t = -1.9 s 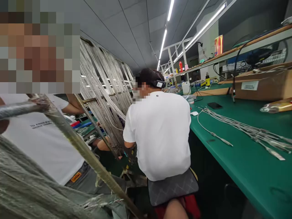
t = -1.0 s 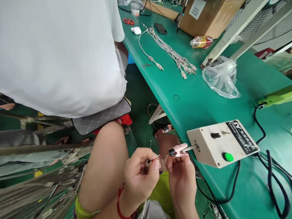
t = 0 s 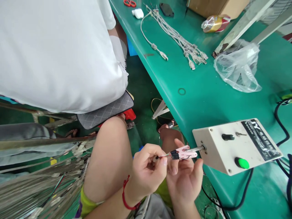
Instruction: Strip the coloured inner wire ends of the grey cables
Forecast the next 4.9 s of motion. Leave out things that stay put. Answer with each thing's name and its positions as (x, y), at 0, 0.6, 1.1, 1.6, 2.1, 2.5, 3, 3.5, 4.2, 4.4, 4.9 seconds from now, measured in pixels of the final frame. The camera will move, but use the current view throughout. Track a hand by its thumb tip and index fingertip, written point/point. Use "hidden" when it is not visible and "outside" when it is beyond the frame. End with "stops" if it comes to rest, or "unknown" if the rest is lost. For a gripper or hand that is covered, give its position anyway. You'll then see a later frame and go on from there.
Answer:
grey cable with coloured inner wires: (158, 158) (153, 169) (156, 169) (155, 157) (159, 156) (159, 159) (157, 173) (160, 177) (158, 165) (155, 159) (159, 157)
left hand: (165, 157)/(164, 160) (160, 168)/(159, 170) (162, 169)/(161, 173) (161, 156)/(160, 159) (164, 155)/(163, 158) (163, 157)/(163, 161) (161, 173)/(161, 175) (163, 176)/(165, 179) (160, 163)/(161, 166) (160, 159)/(160, 162) (163, 157)/(164, 160)

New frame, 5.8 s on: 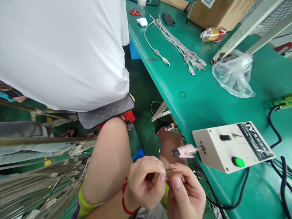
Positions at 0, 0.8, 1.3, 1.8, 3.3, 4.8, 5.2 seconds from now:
grey cable with coloured inner wires: (160, 173) (163, 177) (170, 179) (163, 168) (167, 158) (161, 167) (160, 158)
left hand: (160, 171)/(163, 173) (164, 171)/(168, 178) (172, 183)/(174, 183) (167, 168)/(168, 168) (167, 156)/(170, 158) (164, 163)/(165, 167) (164, 158)/(163, 158)
right hand: (171, 176)/(172, 168) (174, 166)/(170, 171) (175, 168)/(172, 170) (168, 171)/(172, 169) (194, 148)/(182, 141) (178, 161)/(171, 165) (199, 149)/(181, 141)

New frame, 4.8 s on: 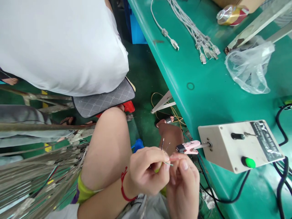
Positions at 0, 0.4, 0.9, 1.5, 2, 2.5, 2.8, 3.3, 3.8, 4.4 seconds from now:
grey cable with coloured inner wires: (164, 162) (164, 154) (167, 152) (164, 152) (162, 170) (168, 173) (170, 177) (169, 171) (165, 161) (167, 153)
left hand: (167, 158)/(170, 163) (167, 154)/(168, 153) (168, 151)/(171, 152) (169, 153)/(171, 154) (163, 175)/(168, 169) (170, 179)/(179, 178) (175, 183)/(175, 180) (171, 167)/(173, 173) (166, 160)/(168, 163) (165, 151)/(169, 153)
right hand: (183, 158)/(175, 161) (208, 147)/(188, 137) (206, 143)/(188, 137) (190, 151)/(178, 162) (170, 168)/(169, 164) (176, 163)/(172, 165) (178, 162)/(173, 165) (174, 175)/(177, 169) (186, 158)/(173, 161) (206, 145)/(190, 139)

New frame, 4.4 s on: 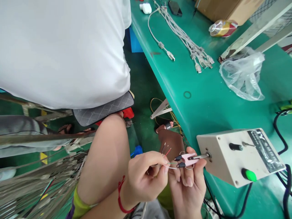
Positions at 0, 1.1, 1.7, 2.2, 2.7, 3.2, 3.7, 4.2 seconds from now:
grey cable with coloured inner wires: (165, 166) (167, 169) (166, 185) (163, 175) (166, 161) (169, 163) (163, 171) (163, 170)
left hand: (164, 163)/(168, 166) (166, 165)/(170, 169) (168, 184)/(171, 187) (166, 172)/(169, 178) (166, 161)/(170, 164) (167, 162)/(174, 167) (162, 171)/(167, 172) (163, 169)/(168, 175)
right hand: (205, 157)/(189, 150) (194, 163)/(183, 173) (173, 182)/(172, 177) (201, 161)/(179, 151) (198, 161)/(186, 150) unknown

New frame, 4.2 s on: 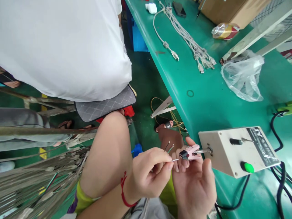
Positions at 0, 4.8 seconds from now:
left hand: (168, 160)/(173, 165) (166, 165)/(165, 165)
right hand: (209, 154)/(189, 140) (172, 172)/(172, 166)

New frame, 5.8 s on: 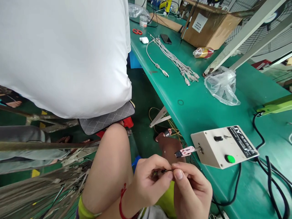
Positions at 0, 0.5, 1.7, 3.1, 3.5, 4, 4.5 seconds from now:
grey cable with coloured inner wires: (164, 172) (171, 173) (166, 163) (167, 157) (160, 160) (168, 173) (164, 159)
left hand: (172, 170)/(169, 175) (174, 175)/(168, 178) (171, 164)/(169, 165) (171, 158)/(170, 159) (166, 160)/(165, 161) (169, 167)/(172, 172) (170, 159)/(169, 161)
right hand: (173, 167)/(174, 165) (174, 179)/(171, 170) (175, 165)/(174, 165) (203, 152)/(180, 141) (194, 169)/(182, 173) (176, 166)/(173, 169) (195, 150)/(182, 143)

